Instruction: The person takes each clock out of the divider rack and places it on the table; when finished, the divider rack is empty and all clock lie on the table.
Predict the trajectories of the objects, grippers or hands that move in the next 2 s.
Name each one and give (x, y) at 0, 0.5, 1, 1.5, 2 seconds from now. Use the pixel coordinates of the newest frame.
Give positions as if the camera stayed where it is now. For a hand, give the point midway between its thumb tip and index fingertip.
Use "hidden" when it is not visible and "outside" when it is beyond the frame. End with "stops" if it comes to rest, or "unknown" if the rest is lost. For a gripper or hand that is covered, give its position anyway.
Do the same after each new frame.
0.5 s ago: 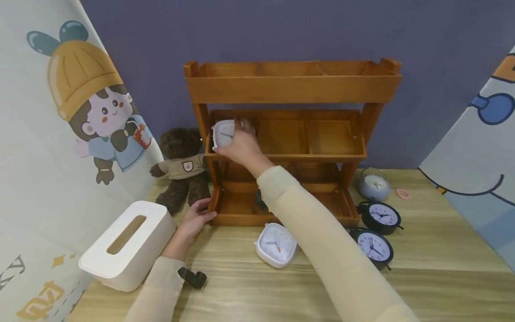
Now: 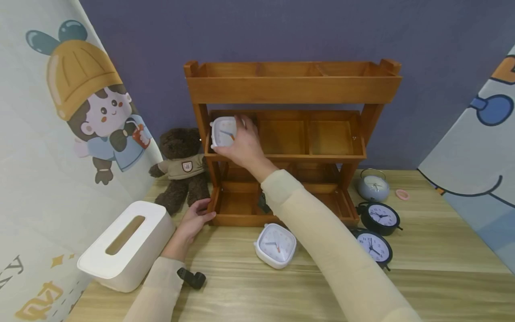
white square alarm clock: (224, 133) (222, 158) (217, 221) (220, 248) (223, 254)
right hand: (226, 129) (223, 156) (217, 221) (220, 248) (223, 255)

